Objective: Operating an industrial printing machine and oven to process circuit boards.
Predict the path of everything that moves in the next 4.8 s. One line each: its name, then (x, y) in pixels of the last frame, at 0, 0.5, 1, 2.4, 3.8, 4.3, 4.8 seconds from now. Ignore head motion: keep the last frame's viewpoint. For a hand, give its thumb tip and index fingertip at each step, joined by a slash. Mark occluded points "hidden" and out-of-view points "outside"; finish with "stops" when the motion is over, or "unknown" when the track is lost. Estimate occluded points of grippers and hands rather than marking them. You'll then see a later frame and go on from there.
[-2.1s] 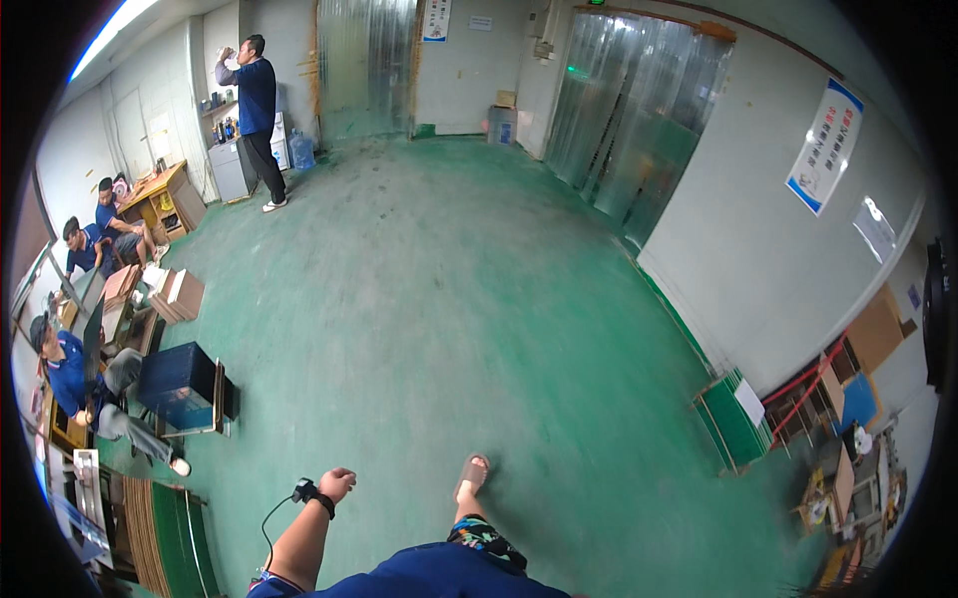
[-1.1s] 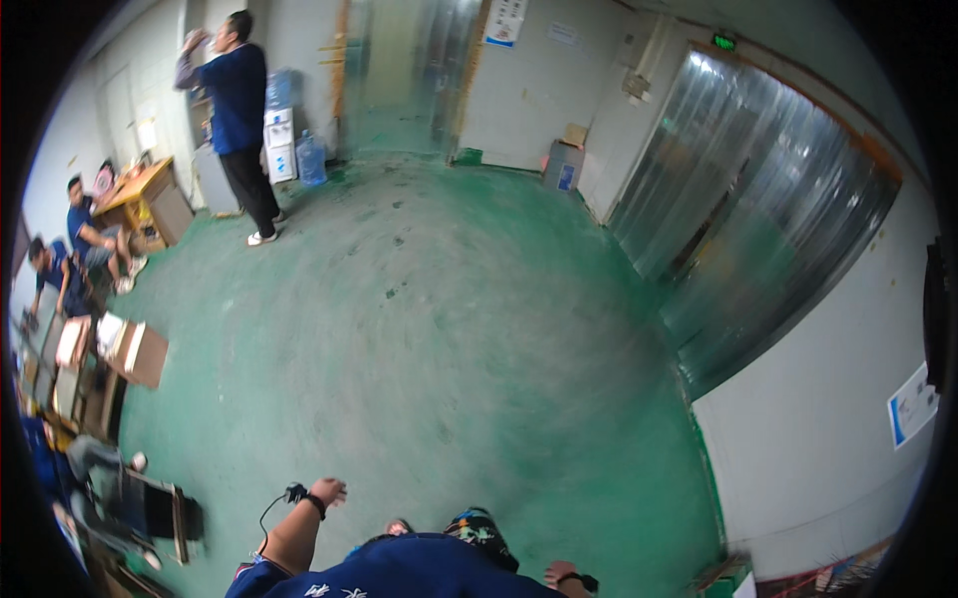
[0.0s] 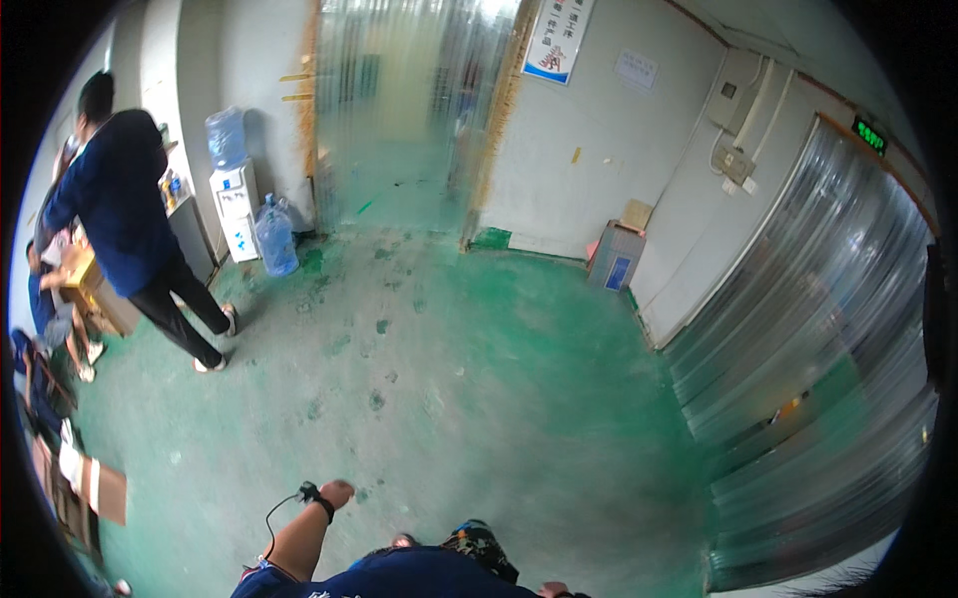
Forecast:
left hand: (351, 490)/(348, 491) (341, 472)/(338, 477) (360, 377)/(356, 386) (334, 129)/(326, 124) (346, 113)/(346, 116) (333, 137)/(334, 140) (328, 109)/(327, 111)
right hand: (537, 595)/(540, 596) (522, 414)/(526, 419) (493, 306)/(496, 307) (444, 142)/(450, 138) (414, 150)/(416, 152) (372, 107)/(371, 109) (376, 105)/(376, 107)

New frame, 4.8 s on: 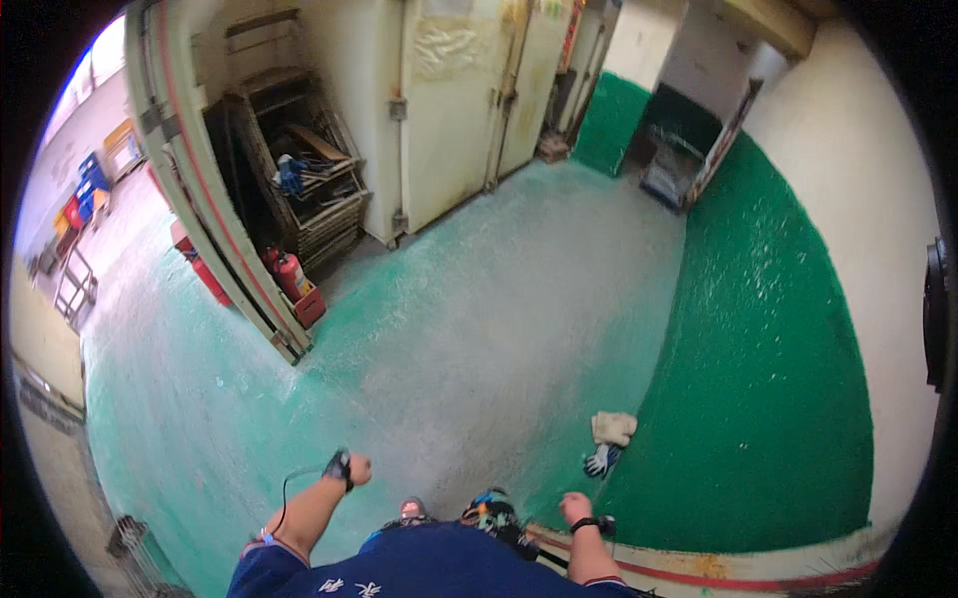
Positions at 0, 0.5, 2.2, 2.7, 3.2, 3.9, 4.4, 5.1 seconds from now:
left hand: (369, 468)/(364, 467) (468, 305)/(464, 311) (469, 125)/(468, 133) (440, 126)/(435, 132) (535, 176)/(532, 181) (581, 172)/(582, 176) (581, 188)/(581, 195) (574, 185)/(577, 190)
right hand: (562, 501)/(560, 497) (582, 443)/(582, 443) (623, 188)/(622, 190) (616, 178)/(617, 181) (551, 44)/(553, 39) (548, 45)/(549, 38) stops

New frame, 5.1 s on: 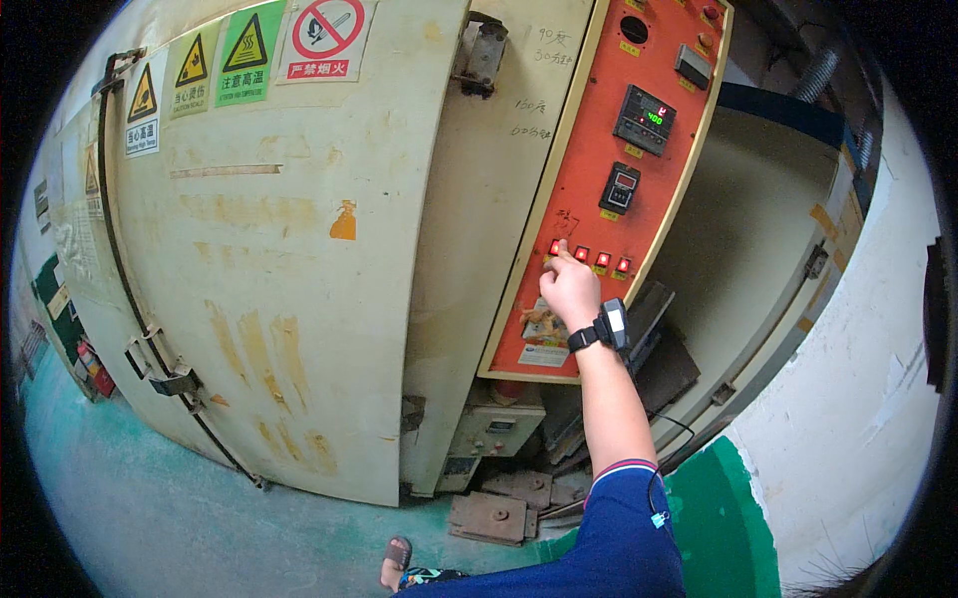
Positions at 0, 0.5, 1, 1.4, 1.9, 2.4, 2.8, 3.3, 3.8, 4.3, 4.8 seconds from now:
right hand: (554, 274)/(550, 269) (618, 234)/(628, 210) (624, 226)/(624, 191) (623, 226)/(626, 189) (614, 247)/(629, 202) (605, 248)/(617, 199) (603, 249)/(621, 201) (609, 248)/(621, 200) (610, 250)/(621, 203) (606, 254)/(616, 209) (612, 176)/(632, 135)

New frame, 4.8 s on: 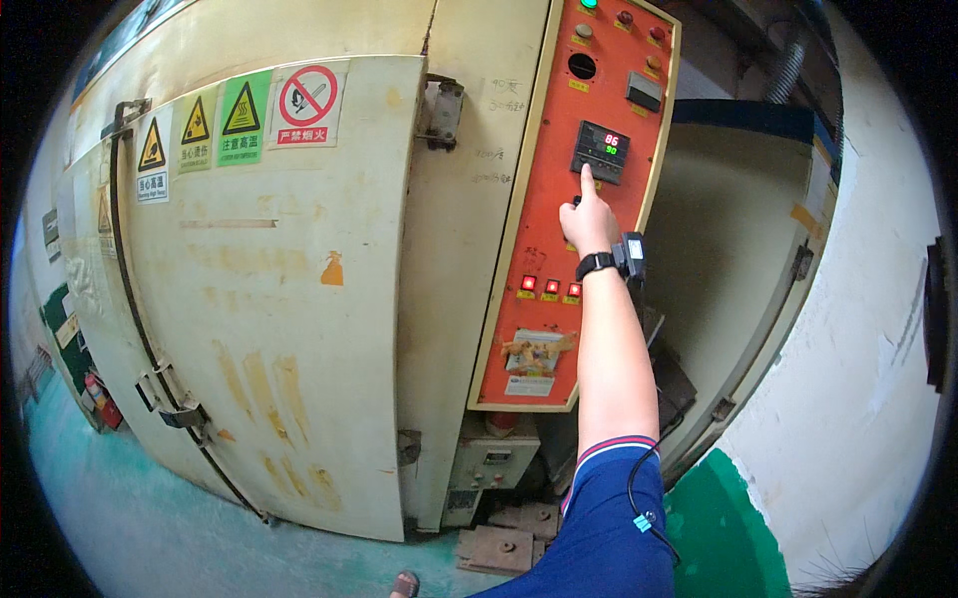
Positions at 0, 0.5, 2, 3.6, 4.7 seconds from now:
right hand: (574, 209)/(591, 168) (569, 195)/(586, 161) (612, 214)/(616, 172) (615, 216)/(616, 174) (600, 209)/(606, 167)

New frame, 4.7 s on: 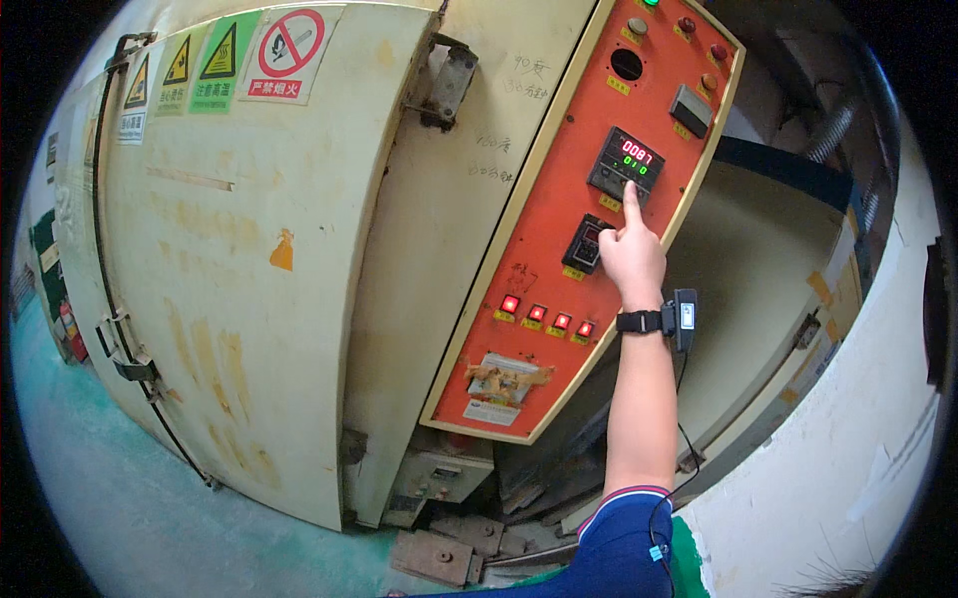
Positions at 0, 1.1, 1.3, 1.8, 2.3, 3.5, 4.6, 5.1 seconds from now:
right hand: (615, 233)/(633, 186) (616, 201)/(608, 173) (625, 191)/(621, 165) (573, 254)/(592, 211) (598, 210)/(606, 174) (474, 343)/(504, 305) (506, 337)/(524, 296) (503, 340)/(520, 295)

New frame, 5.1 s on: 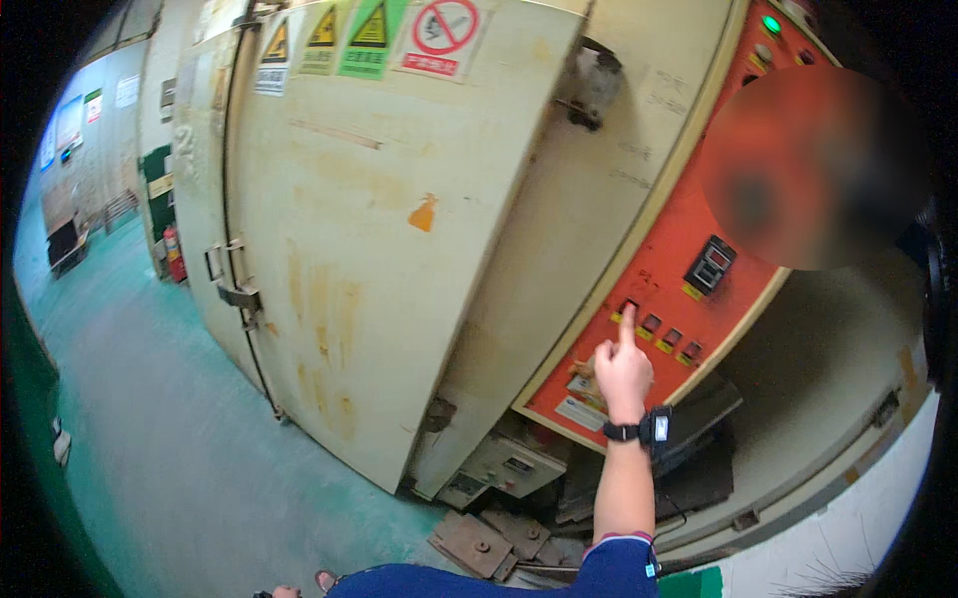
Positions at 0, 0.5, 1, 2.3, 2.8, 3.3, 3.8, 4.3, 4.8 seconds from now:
left hand: (297, 597)/(296, 594) (296, 573)/(299, 576) (295, 575)/(299, 581) (298, 560)/(297, 569) (298, 552)/(295, 559) (302, 558)/(298, 564) (261, 597)/outside outside (178, 468)/(183, 476)
right hand: (609, 344)/(633, 304) (657, 383)/(683, 354) (659, 386)/(692, 355) (650, 372)/(678, 332) (622, 358)/(652, 317) (555, 359)/(574, 314) (330, 446)/(325, 427) (262, 417)/(260, 409) (224, 308)/(221, 294)

